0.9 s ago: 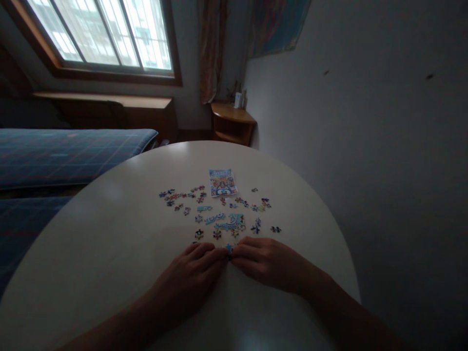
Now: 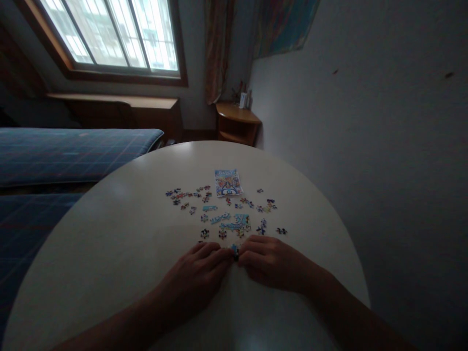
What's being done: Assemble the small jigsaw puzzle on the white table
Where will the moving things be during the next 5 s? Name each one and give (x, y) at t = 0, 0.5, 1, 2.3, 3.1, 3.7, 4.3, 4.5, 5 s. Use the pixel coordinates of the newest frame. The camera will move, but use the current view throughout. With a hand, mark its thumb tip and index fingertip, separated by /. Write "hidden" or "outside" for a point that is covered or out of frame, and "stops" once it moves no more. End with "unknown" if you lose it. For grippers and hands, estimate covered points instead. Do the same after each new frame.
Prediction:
left hand: (226, 268)/(234, 268) (227, 269)/(235, 265) (227, 264)/(236, 261) (233, 265)/(237, 262) (226, 264)/(232, 262) (226, 266)/(233, 263) (222, 268)/(231, 264) (222, 268)/(230, 266) (217, 239)/(224, 232)
right hand: (246, 263)/(242, 269) (245, 261)/(241, 266) (246, 264)/(242, 265) (237, 266)/(238, 258) (238, 261)/(240, 260) (242, 258)/(237, 255) (238, 260)/(238, 259) (237, 259)/(238, 258) (249, 226)/(243, 221)

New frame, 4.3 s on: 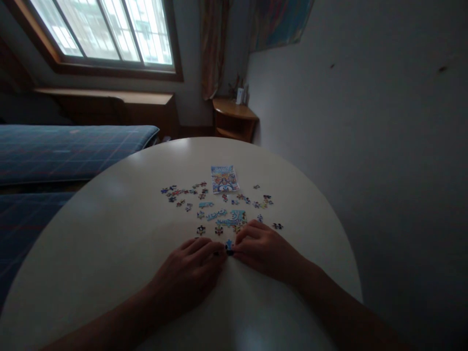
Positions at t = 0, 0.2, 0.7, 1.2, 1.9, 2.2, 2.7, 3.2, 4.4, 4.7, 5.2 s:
left hand: (218, 264)/(228, 260) (218, 264)/(226, 261) (213, 235)/(220, 228) (211, 238)/(224, 231) (206, 221)/(219, 214) (205, 217)/(218, 211) (203, 214)/(213, 210) (207, 218)/(219, 214) (210, 223)/(221, 215) (210, 223)/(220, 215) (203, 205)/(207, 203)
right hand: (235, 255)/(234, 255) (234, 254)/(234, 253) (245, 222)/(239, 217) (239, 230)/(229, 224) (244, 211)/(236, 199) (253, 202)/(242, 195) (254, 204)/(246, 197) (241, 202)/(237, 200) (234, 203)/(234, 204) (235, 205)/(236, 204) (234, 197)/(233, 196)

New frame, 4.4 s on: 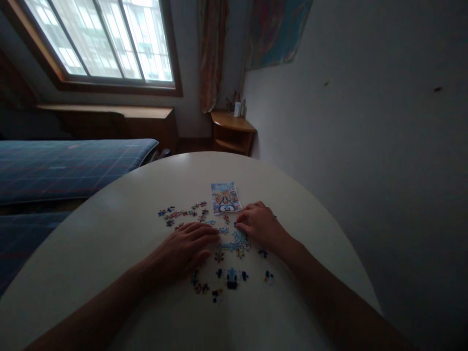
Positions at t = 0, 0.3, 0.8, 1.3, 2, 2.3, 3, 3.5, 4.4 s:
small blue and white puzzle piece: (236, 224) (236, 225) (234, 219) (218, 231) (212, 226) stops
left hand: (211, 252)/(222, 241) (210, 252)/(221, 241) (203, 231)/(207, 227) (211, 233)/(217, 222) (200, 228)/(204, 222) (200, 228)/(204, 224) (202, 231)/(204, 229) stops
right hand: (236, 225)/(236, 225) (237, 227)/(238, 226) (236, 220)/(235, 218) (221, 229)/(220, 229) (216, 239)/(211, 227) (217, 242)/(213, 231) (216, 242)/(212, 227) (212, 248)/(210, 232) (207, 260)/(207, 234)

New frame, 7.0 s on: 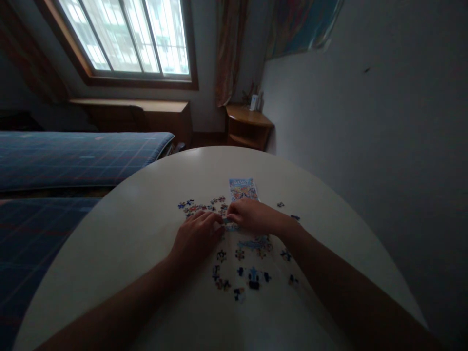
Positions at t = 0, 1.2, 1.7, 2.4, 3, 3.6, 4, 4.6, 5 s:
left hand: (220, 227)/(221, 225) (222, 227)/(227, 227) (221, 229)/(228, 227) (221, 225)/(227, 223) (220, 225)/(223, 224) (224, 231)/(231, 223) (228, 236)/(235, 229) stops
right hand: (228, 217)/(228, 221) (239, 228)/(234, 227) (238, 229)/(234, 226) (249, 228)/(245, 225) (249, 230)/(243, 228) (250, 228)/(242, 219) (248, 230)/(240, 221) (246, 231)/(238, 217) (252, 221)/(247, 217)

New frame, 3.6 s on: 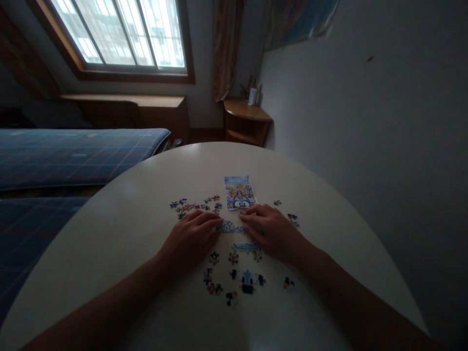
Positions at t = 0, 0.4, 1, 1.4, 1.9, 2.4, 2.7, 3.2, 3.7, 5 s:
reddish patterned puzzle piece: hidden hidden (238, 219) hidden hidden hidden hidden hidden hidden (260, 215)
right hand: (245, 227)/(237, 218) (244, 229)/(236, 220) (241, 231)/(233, 216) (248, 220)/(243, 216) (239, 232)/(238, 225) (240, 230)/(237, 226) (240, 230)/(238, 226) (240, 230)/(238, 226) (241, 229)/(238, 226) (263, 217)/(254, 214)

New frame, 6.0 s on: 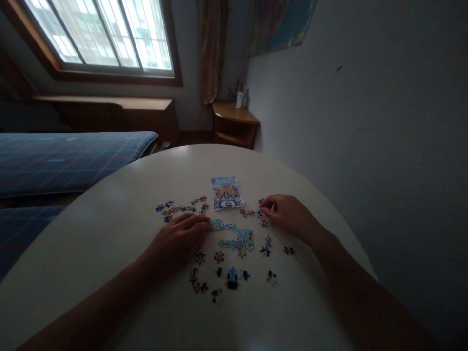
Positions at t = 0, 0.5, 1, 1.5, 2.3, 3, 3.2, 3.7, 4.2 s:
small multicolored puzzle piece: (261, 211) (228, 225) (220, 224) stops
left hand: (205, 233)/(214, 229) (205, 231)/(212, 227) (204, 227)/(210, 222) (204, 226)/(210, 221) (209, 236)/(217, 230) (209, 235)/(219, 230) (208, 236)/(217, 229) (208, 236)/(217, 232) (207, 237)/(215, 234)
right hand: (263, 209)/(260, 210) (228, 227)/(228, 221) (219, 231)/(217, 219) (220, 231)/(220, 222) (221, 229)/(218, 224) (220, 230)/(217, 226) (221, 228)/(216, 226) (222, 229)/(216, 223) (223, 228)/(219, 227)

